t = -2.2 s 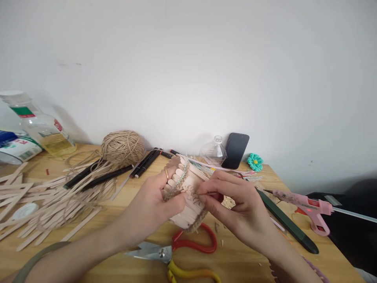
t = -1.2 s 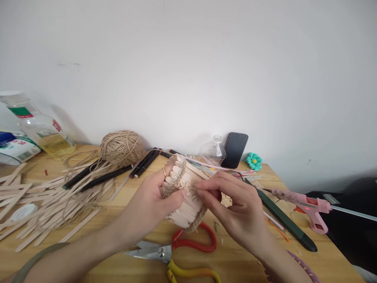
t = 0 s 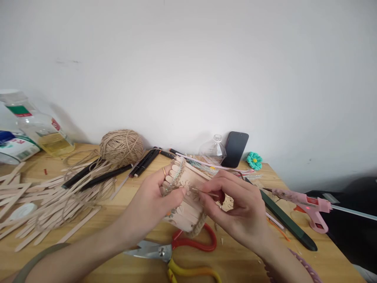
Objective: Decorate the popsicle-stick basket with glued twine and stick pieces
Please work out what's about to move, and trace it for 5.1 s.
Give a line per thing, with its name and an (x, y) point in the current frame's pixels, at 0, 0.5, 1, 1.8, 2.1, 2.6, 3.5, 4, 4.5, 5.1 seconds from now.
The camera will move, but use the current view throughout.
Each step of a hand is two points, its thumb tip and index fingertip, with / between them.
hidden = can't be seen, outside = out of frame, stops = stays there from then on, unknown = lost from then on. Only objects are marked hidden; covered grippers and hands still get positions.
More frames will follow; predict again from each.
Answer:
popsicle-stick basket: (188, 196) (188, 195) (188, 196) (187, 189) (185, 187) (192, 198) (178, 215) (183, 216) (180, 197) (191, 173)
thin wooden toothpick: (193, 189) (192, 188) (194, 187) (192, 189) (193, 188) (218, 167) (207, 166) (202, 166) hidden hidden
left hand: (188, 187)/(193, 176) (188, 186)/(191, 178) (188, 187)/(190, 175) (187, 189)/(192, 172) (186, 192)/(191, 187) (187, 190)/(196, 183) (181, 175)/(180, 197) (176, 174)/(177, 196) (172, 164)/(181, 168) (181, 185)/(186, 188)
right hand: (205, 190)/(201, 197) (202, 190)/(197, 199) (201, 189)/(198, 197) (200, 191)/(195, 196) (204, 192)/(196, 194) (231, 173)/(218, 167) (197, 201)/(189, 201) (215, 171)/(209, 174) (202, 183)/(201, 186) (213, 183)/(212, 186)

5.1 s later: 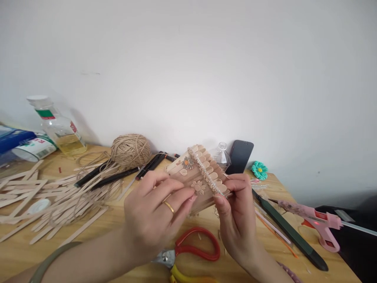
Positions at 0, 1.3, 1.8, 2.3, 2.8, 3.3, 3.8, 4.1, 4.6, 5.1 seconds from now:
popsicle-stick basket: (199, 179) (201, 178) (200, 183) (196, 183) (199, 192) (196, 195) (205, 172) (192, 169) (196, 172) (196, 175)
thin wooden toothpick: hidden (225, 188) (225, 183) (222, 181) (226, 176) (232, 175) (239, 174) (238, 179) (237, 189) (215, 194)
left hand: (189, 190)/(194, 193) (186, 191)/(191, 200) (184, 193)/(190, 206) (179, 195)/(186, 204) (170, 173)/(176, 174) (176, 175)/(191, 178) (183, 173)/(193, 159) (197, 185)/(184, 151) (199, 190)/(177, 151) (204, 192)/(181, 158)
right hand: (219, 190)/(219, 193) (211, 199)/(214, 205) (213, 196)/(216, 198) (213, 194)/(215, 198) (223, 192)/(220, 196) (222, 192)/(218, 198) (234, 187)/(233, 191) (215, 193)/(218, 190) (244, 197)/(238, 191) (228, 198)/(221, 201)

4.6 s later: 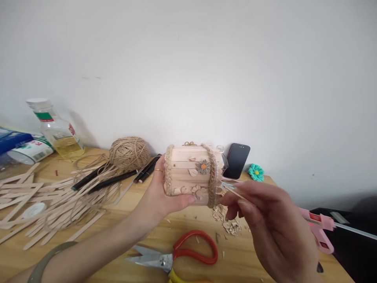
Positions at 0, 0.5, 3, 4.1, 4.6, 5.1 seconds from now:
popsicle-stick basket: (193, 175) (193, 178) (194, 181) (188, 200) stops
thin wooden toothpick: (232, 191) (212, 196) hidden (203, 208) (213, 235) (215, 241)
left hand: (197, 192)/(175, 154) (201, 194)/(179, 161) (163, 159)/(170, 158) (197, 206)/(205, 213) (201, 232)/(199, 235) (203, 230)/(193, 222)
right hand: (239, 198)/(234, 193) (224, 200)/(218, 203) (207, 190)/(222, 206) (206, 212)/(205, 214) (222, 240)/(216, 246) (214, 254)/(223, 279)

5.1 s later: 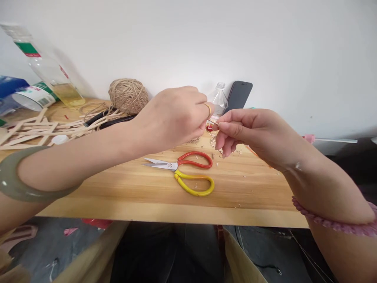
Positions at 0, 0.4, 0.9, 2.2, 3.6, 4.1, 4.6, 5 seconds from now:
popsicle-stick basket: (193, 137) (193, 137) (193, 137) (193, 137) (179, 87) (166, 96) (175, 101) (175, 106)
red and yellow scissors: (177, 167) (177, 167) (177, 167) (177, 167) (186, 169) (269, 132) (256, 112) (236, 109)
thin wooden toothpick: (213, 122) (213, 119) (229, 122) (202, 196) hidden (229, 151) stops
left hand: (204, 114)/(196, 123) (201, 116)/(201, 124) (177, 107)/(175, 112) (193, 186)/(193, 201) (167, 95)/(171, 90) (156, 100)/(162, 94) (167, 103)/(172, 95) (167, 107)/(173, 99)
right hand: (212, 126)/(219, 138) (212, 123)/(219, 134) (231, 124)/(237, 138) (212, 196)/(209, 205) (215, 182)/(199, 161) (252, 144)/(243, 150) (249, 115)/(232, 126) (225, 103)/(223, 114)

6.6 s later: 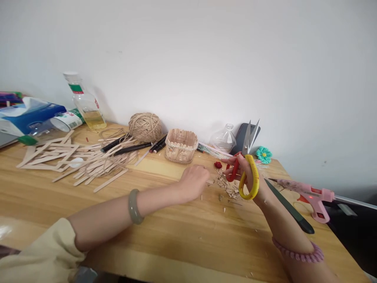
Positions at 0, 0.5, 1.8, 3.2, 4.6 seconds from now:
popsicle-stick basket: (181, 146) (181, 146) (181, 146) (181, 146) (167, 114)
red and yellow scissors: (246, 159) (249, 166) (222, 185) (250, 174) (299, 165)
short flat popsicle-stick piece: hidden (213, 178) (208, 167) (208, 169) (263, 160)
left hand: (208, 185)/(208, 176) (212, 181)/(213, 180) (214, 166)/(207, 171) (215, 177)/(210, 183) (172, 119)/(167, 106)
right hand: (237, 153)/(229, 161) (235, 166)/(230, 166) (214, 189)/(203, 181) (234, 185)/(227, 178) (270, 160)/(277, 162)

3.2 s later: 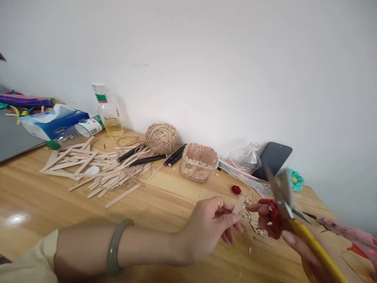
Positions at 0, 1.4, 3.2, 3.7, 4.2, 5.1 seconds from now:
popsicle-stick basket: (199, 162) (186, 130) hidden (192, 158) (192, 168) (190, 175)
red and yellow scissors: (289, 216) (362, 214) (328, 202) hidden hidden (303, 193)
short flat popsicle-stick piece: (238, 208) (302, 197) (283, 190) hidden hidden (267, 189)
left hand: (245, 217)/(237, 221) (194, 138)/(188, 123) unknown
right hand: (268, 229)/(254, 212) (315, 200)/(324, 203) (303, 191)/(300, 185) unknown

